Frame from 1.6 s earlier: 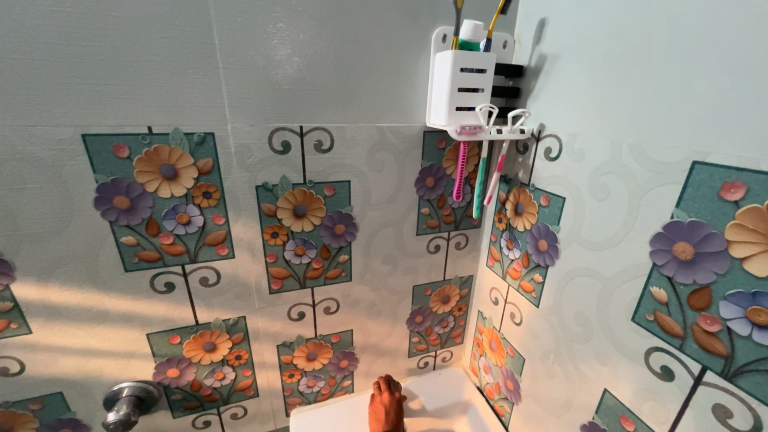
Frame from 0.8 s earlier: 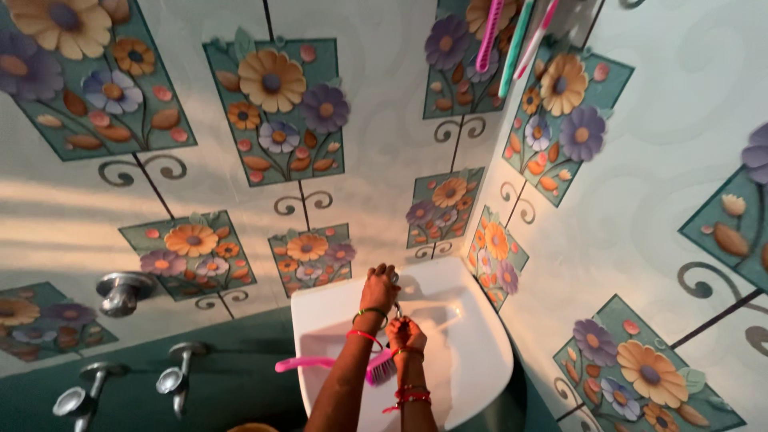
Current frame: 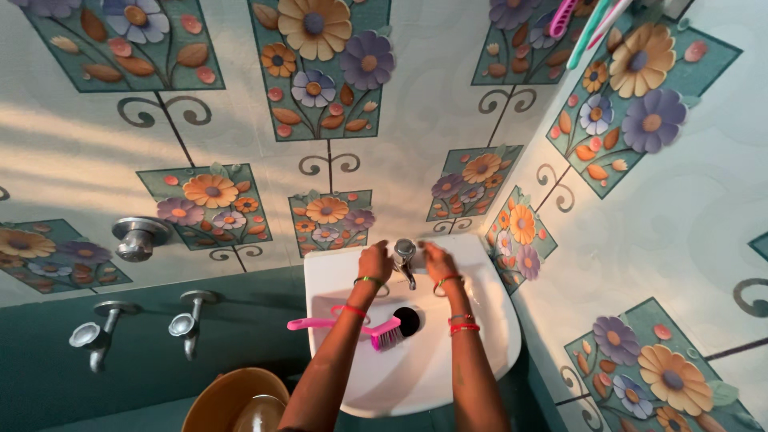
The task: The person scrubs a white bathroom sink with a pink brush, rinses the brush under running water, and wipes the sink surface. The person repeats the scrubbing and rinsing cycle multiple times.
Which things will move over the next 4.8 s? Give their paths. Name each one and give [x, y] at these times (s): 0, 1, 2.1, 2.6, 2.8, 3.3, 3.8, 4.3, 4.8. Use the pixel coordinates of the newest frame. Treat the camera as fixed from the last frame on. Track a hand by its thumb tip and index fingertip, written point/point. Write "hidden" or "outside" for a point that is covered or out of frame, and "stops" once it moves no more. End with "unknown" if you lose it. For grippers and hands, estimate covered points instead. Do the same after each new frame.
left hand: [386, 255]/[386, 251] [363, 268]/[320, 254] [399, 268]/[385, 265] [411, 244]/[398, 239] [400, 239]/[392, 239] [409, 259]/[403, 241] [387, 266]/[404, 264] [360, 270]/[377, 276] [345, 307]/[330, 307]
right hand: [425, 251]/[418, 242] [460, 262]/[486, 246] [446, 293]/[442, 293] [418, 276]/[413, 276] [412, 277]/[403, 273] [428, 282]/[426, 283] [395, 276]/[390, 261] [372, 268]/[361, 272] [367, 299]/[373, 302]

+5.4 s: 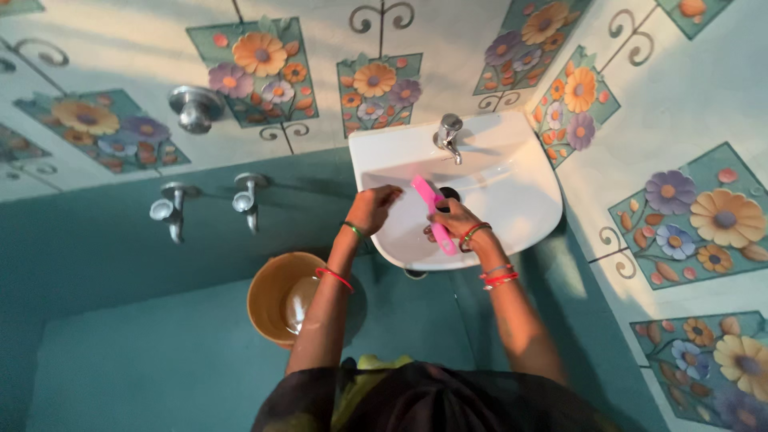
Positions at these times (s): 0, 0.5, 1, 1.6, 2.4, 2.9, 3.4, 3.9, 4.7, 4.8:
pink scrub brush: [434, 216] [437, 188] [439, 199] [447, 204] [412, 157] [434, 157] [509, 164] [496, 172] [507, 210] [506, 200]
left hand: [390, 200]/[397, 192] [366, 201]/[359, 167] stops
right hand: [431, 215]/[436, 207] [438, 199]/[438, 198] [440, 213]/[439, 207] [458, 219]/[455, 216] [414, 172]/[414, 165] [429, 165]/[430, 162] [506, 183]/[506, 175] [497, 187]/[487, 180] [504, 225]/[498, 211] [504, 215]/[494, 203]

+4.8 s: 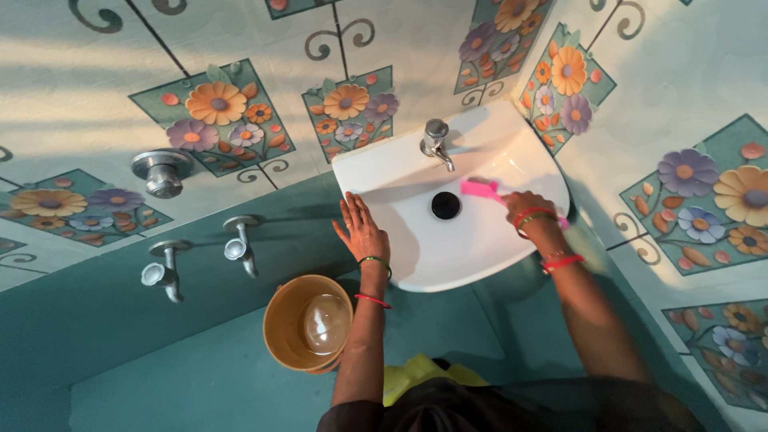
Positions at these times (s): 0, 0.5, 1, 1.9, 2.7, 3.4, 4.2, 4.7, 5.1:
pink scrub brush: [514, 203] [523, 193] [537, 183] [553, 182] [531, 224] [458, 193] [459, 215] [444, 233] [466, 253]
right hand: [514, 212]/[500, 200] [517, 201]/[518, 196] [536, 193]/[530, 185] [556, 189]/[556, 187] [527, 223]/[517, 227] [465, 193]/[451, 194] [460, 217]/[451, 211] [446, 239]/[441, 236] [464, 256]/[457, 251]

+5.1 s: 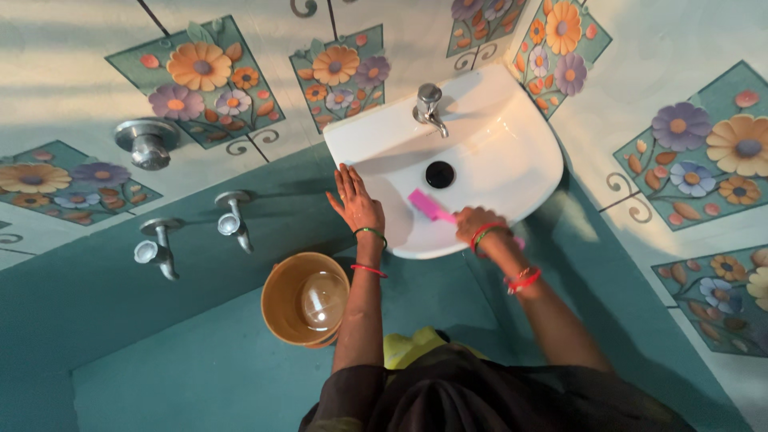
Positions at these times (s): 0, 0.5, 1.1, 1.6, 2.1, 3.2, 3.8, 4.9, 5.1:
pink scrub brush: [463, 223] [476, 231] [499, 228] [477, 246] [509, 226] [535, 188] [480, 223] [394, 209] [398, 217]
left hand: [363, 202]/[349, 167] [364, 201]/[349, 167] [363, 200]/[350, 167] [363, 200]/[350, 167] [363, 199]/[350, 166] [361, 201]/[349, 166] [362, 201]/[350, 166] [353, 178]/[345, 162] [350, 178]/[346, 162]
right hand: [461, 226]/[455, 222] [473, 236]/[468, 231] [495, 237]/[493, 232] [479, 254]/[469, 247] [512, 231]/[508, 227] [531, 196]/[531, 192] [481, 225]/[466, 222] [399, 217]/[394, 210] [402, 222]/[395, 216]

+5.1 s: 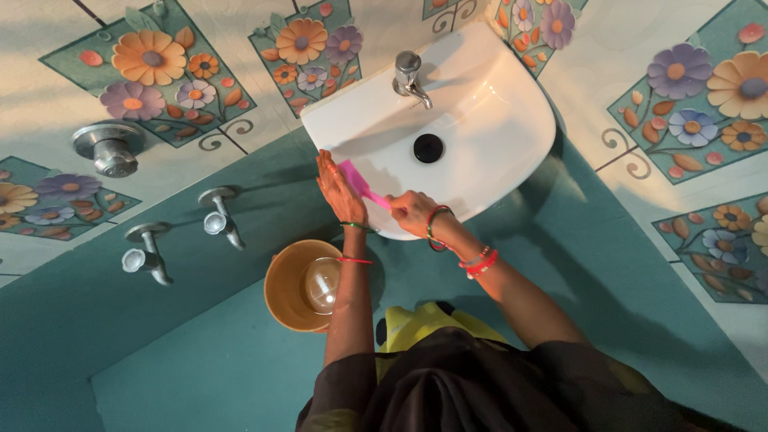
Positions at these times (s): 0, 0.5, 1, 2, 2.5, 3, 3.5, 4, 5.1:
pink scrub brush: [389, 204] [412, 220] [434, 188] [476, 210] [488, 175] [500, 198] [521, 160] [511, 161] [519, 126]
left hand: [333, 169]/[328, 151] [332, 168]/[327, 151] [349, 166]/[330, 154] [347, 166]/[332, 154] [346, 168]/[330, 154] [359, 169]/[346, 152] [412, 189]/[393, 180] stops
right hand: [392, 209]/[386, 203] [419, 224]/[411, 222] [428, 200]/[429, 199] [470, 210]/[468, 212] [484, 178]/[476, 170] [498, 201]/[501, 202] [514, 162]/[519, 161] [512, 173]/[498, 160] [527, 140]/[521, 133]

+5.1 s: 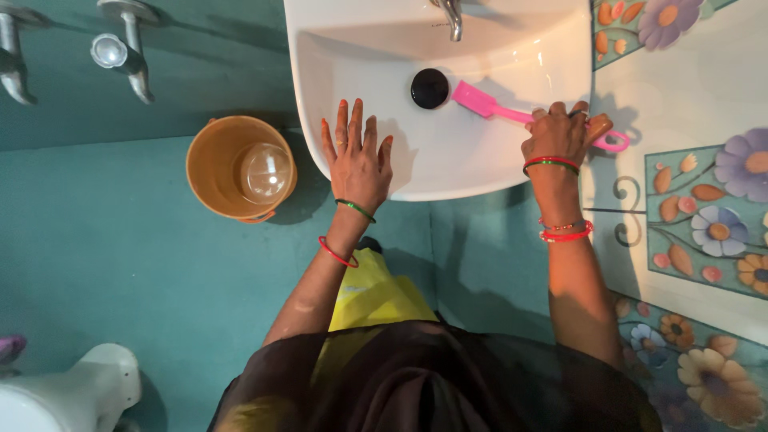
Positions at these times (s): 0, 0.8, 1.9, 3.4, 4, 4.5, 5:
pink scrub brush: [538, 121] [578, 140] [591, 159] [558, 139] [530, 118] [518, 70] [446, 71]
left hand: [387, 141]/[372, 119] [389, 143]/[374, 138] [388, 147]/[373, 145] [385, 143]/[375, 138] stops
right hand: [536, 141]/[535, 131] [574, 142]/[568, 140] [585, 165]/[585, 165] [552, 142]/[554, 141] [526, 131]/[530, 124] [524, 88]/[509, 71] [466, 82]/[441, 64]

